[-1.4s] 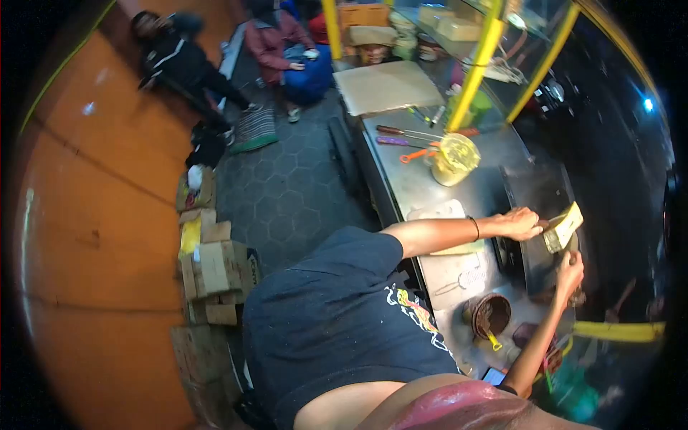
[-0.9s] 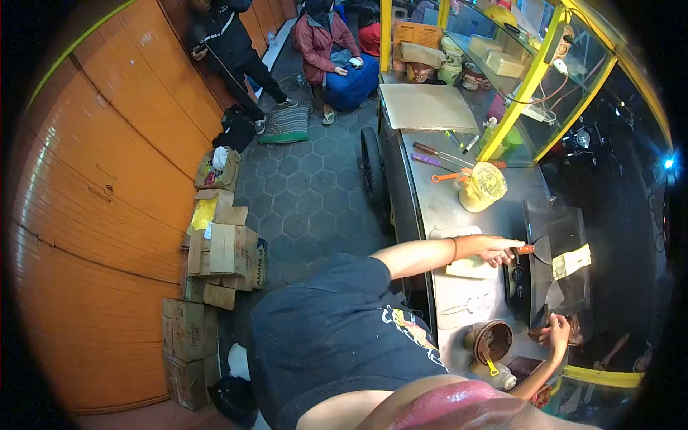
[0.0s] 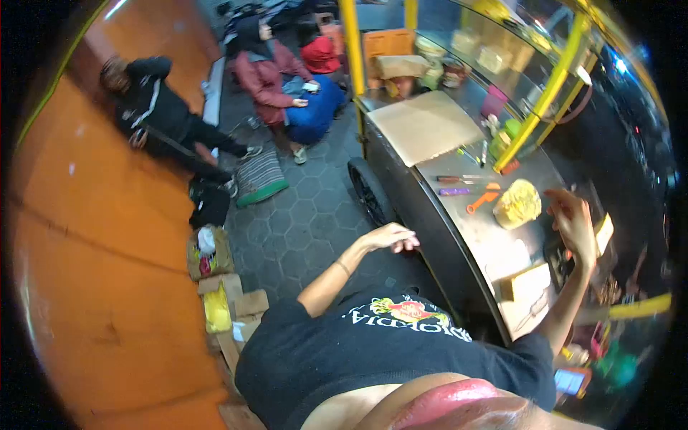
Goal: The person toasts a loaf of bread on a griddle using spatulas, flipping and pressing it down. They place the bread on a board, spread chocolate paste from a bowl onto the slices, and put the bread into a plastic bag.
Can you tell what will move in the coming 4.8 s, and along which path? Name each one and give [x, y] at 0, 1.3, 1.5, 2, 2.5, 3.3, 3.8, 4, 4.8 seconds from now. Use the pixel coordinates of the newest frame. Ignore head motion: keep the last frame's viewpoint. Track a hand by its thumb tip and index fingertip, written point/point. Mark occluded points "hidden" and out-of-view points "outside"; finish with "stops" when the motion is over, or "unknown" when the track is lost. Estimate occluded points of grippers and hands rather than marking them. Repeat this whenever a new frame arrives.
pale split bread loaf: [523, 283] [533, 282] [532, 284] [534, 283] [529, 267] [539, 284] stops
metal spatula with orange handle: hidden [573, 247] [573, 247] [573, 247] [573, 247] [573, 247] [587, 226] [593, 218] [597, 222]
metal spatula with dark wooden handle: hidden hidden hidden hidden hidden [600, 283] [600, 277] [605, 259] [608, 271]
left hand: [413, 231]/[415, 242] [533, 299]/[549, 284] [535, 292]/[549, 277] [536, 291]/[548, 267] [530, 273]/[535, 247] [564, 252]/[560, 244] [586, 228]/[577, 233] [594, 222]/[584, 220] [597, 224]/[588, 223]
right hand: [556, 203]/[549, 192] [567, 347]/[573, 345] [570, 349]/[572, 345] [583, 320]/[584, 312] [533, 287]/[523, 286] [601, 305]/[601, 308] [607, 286]/[604, 282] [609, 263]/[607, 260] [614, 271]/[610, 270]

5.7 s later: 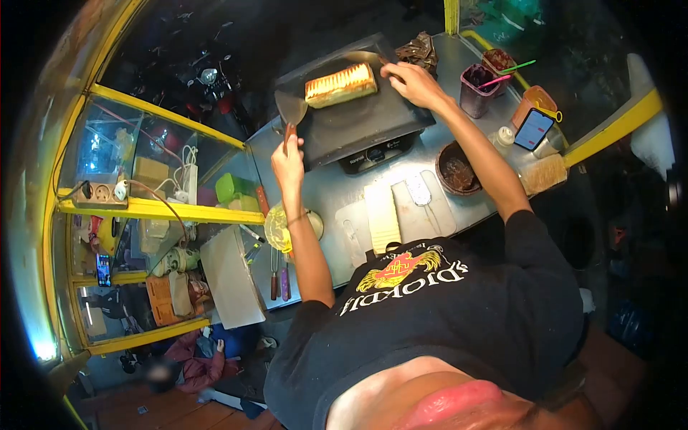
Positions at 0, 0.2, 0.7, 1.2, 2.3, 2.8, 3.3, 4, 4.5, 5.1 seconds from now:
toasted bread loaf: [340, 85] [340, 99] [337, 89] [347, 79] [338, 89] stops
metal spatula with orange handle: [290, 120] [298, 132] [311, 118] [326, 100] [308, 160] [315, 163] stops
metal spatula with dark wooden handle: [378, 62] [412, 85] [369, 94] [368, 92] [394, 118] stops
brown bowl of chocolate paste: [461, 168] [461, 168] [461, 168] [461, 168] [461, 168] [461, 168] [461, 168] [463, 172] [475, 179] [472, 183]
yellow-handled spreading spatula: [484, 167] [484, 167] [484, 167] [484, 167] [484, 167] [484, 167] [485, 173] [482, 176] [485, 182] [506, 188]
left hand: [292, 133]/[301, 140] [297, 145]/[306, 153] [311, 131]/[313, 139] [327, 113]/[326, 125] [301, 163]/[317, 172] [391, 202]/[371, 184] [382, 202]/[367, 182] [473, 191]/[462, 166] [481, 197]/[464, 163] [482, 198]/[465, 166]
right hand: [392, 75]/[387, 67] [425, 74]/[421, 77] [369, 102]/[371, 98] [361, 114]/[366, 108] [402, 125]/[404, 117] [498, 164]/[505, 163] [485, 173]/[490, 172] [483, 175]/[481, 175] [493, 182]/[489, 185] [512, 186]/[511, 188]

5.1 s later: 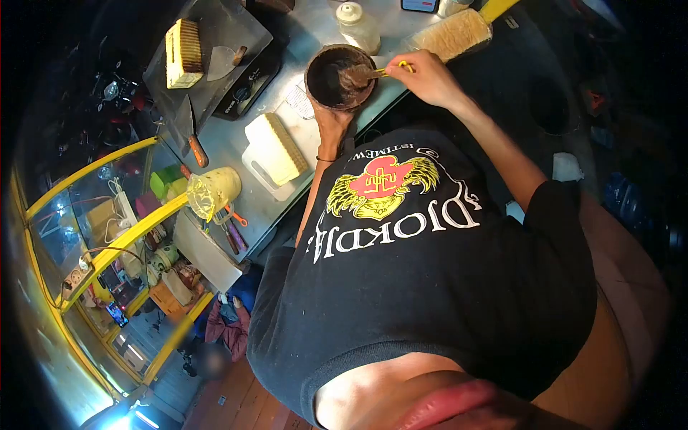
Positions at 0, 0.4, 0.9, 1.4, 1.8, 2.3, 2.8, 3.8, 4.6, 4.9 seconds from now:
yellow-handled spreading spatula: [375, 73] [361, 78] [365, 84] [290, 135] [250, 146] [263, 133] [267, 170] [260, 141] [275, 180] [257, 140]
left hand: [363, 89]/[324, 65] [357, 93]/[329, 69] [281, 140]/[247, 130] [240, 145]/[250, 131] stops
right hand: [387, 67]/[392, 67] [379, 70]/[379, 77] [408, 85]/[394, 85] [328, 135]/[325, 139] [278, 146]/[289, 142] [290, 130]/[295, 121] [288, 155]/[290, 150] [287, 133]/[290, 133] [298, 172]/[296, 166] [282, 134]/[284, 128]

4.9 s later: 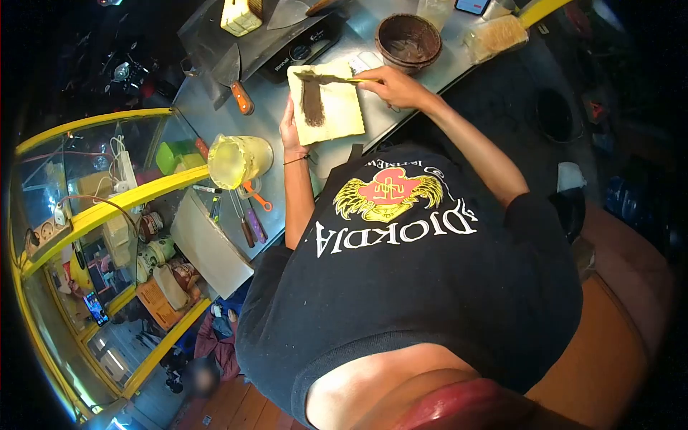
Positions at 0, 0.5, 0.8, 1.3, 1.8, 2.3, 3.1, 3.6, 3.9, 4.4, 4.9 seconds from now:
yellow-handled spreading spatula: [337, 80] [339, 83] [339, 114] [345, 128] [346, 104] [344, 138] [349, 103] [338, 87] [332, 107] [340, 112] [356, 86]
left hand: [289, 97]/[303, 81] [287, 101]/[304, 86] [287, 100]/[303, 85] [290, 102]/[307, 88] [290, 102]/[310, 89] [292, 101]/[309, 91] [286, 93]/[303, 79] [309, 81]/[305, 68] [297, 86]/[303, 71] [291, 93]/[307, 80] [296, 83]/[308, 69]
right hand: [361, 82]/[358, 81] [363, 83]/[357, 82] [364, 104]/[357, 102] [373, 126]/[364, 121] [377, 112]/[370, 109] [371, 145]/[361, 137] [372, 107]/[367, 111] [363, 94]/[359, 92] [349, 109]/[350, 111] [365, 111]/[359, 108] [374, 93]/[367, 99]

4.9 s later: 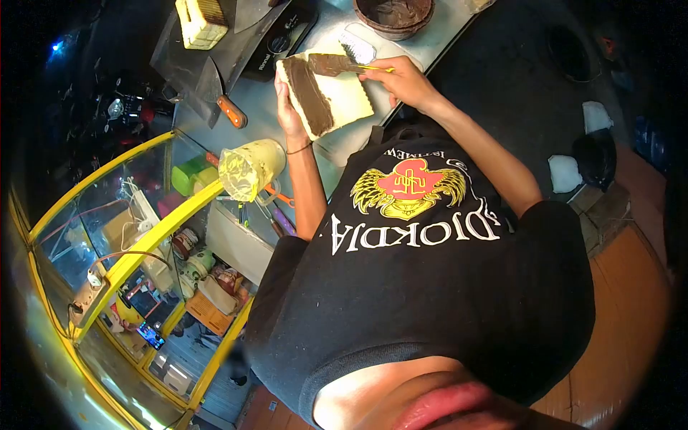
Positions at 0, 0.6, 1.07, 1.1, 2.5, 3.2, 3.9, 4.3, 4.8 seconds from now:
toasted bread loaf: [201, 19] [201, 19] [201, 19] [201, 19] [201, 19] [187, 28] [191, 21] [197, 19] [198, 8]
metal spatula with orange handle: [221, 97] [221, 97] [221, 97] [221, 97] [209, 97] [179, 65] [178, 70] [181, 75] [193, 37]
metal spatula with dark wooden handle: [265, 6] [265, 6] [265, 6] [265, 6] [258, 4] outside outside outside outside
yellow-handled spreading spatula: [348, 67] [326, 51] [343, 95] [345, 107] outside outside outside outside hidden
left hand: [282, 81]/[290, 62] [283, 98]/[297, 78] [287, 98]/[299, 81] [288, 98]/[299, 81] [209, 113]/[228, 104] [178, 77]/[192, 85] [169, 84]/[188, 88] [173, 92]/[194, 95] [188, 48]/[204, 56]
right hand: [368, 71]/[364, 78] [349, 55]/[355, 55] [379, 110]/[378, 107] [378, 111]/[380, 108] outside outside outside outside [186, 3]/outside

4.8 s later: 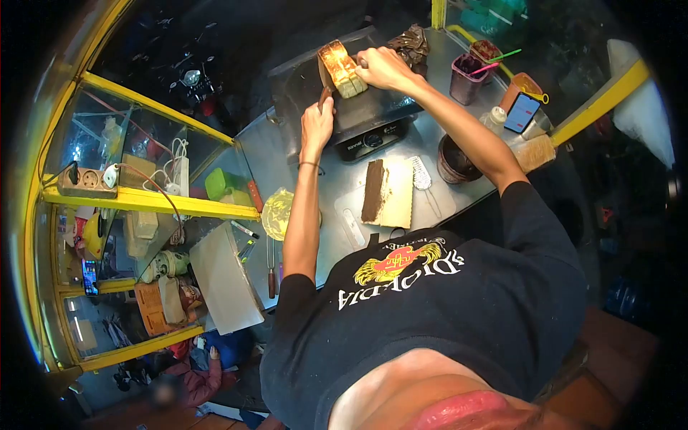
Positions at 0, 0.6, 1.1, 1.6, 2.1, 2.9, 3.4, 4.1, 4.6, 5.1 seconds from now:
toasted bread loaf: [342, 69] [347, 66] [336, 77] stops
metal spatula with orange handle: [327, 87] [335, 85] [315, 136] [319, 140] stops
metal spatula with dark wooden handle: [357, 62] [369, 57] [398, 94] [398, 101] stops
yellow-handled spreading spatula: hidden hidden hidden [481, 163] [483, 167] [483, 161] [393, 69] [323, 56] [460, 73] [472, 166]
left hand: [329, 95]/[329, 109] [344, 92]/[338, 107] [317, 147]/[328, 158] [355, 191]/[359, 192] [410, 213]/[409, 210] [366, 192]/[368, 191] [353, 206]/[359, 209] [349, 189]/[363, 185] [356, 186]/[370, 178] [355, 187]/[369, 179]
right hand: [359, 65]/[365, 62] [370, 58]/[373, 55] [406, 84]/[409, 85] [491, 151]/[500, 147] [489, 156]/[500, 156] [507, 172]/[501, 175] [415, 71]/[411, 69] [338, 45]/[335, 43] [482, 65]/[481, 71] [478, 159]/[477, 167]

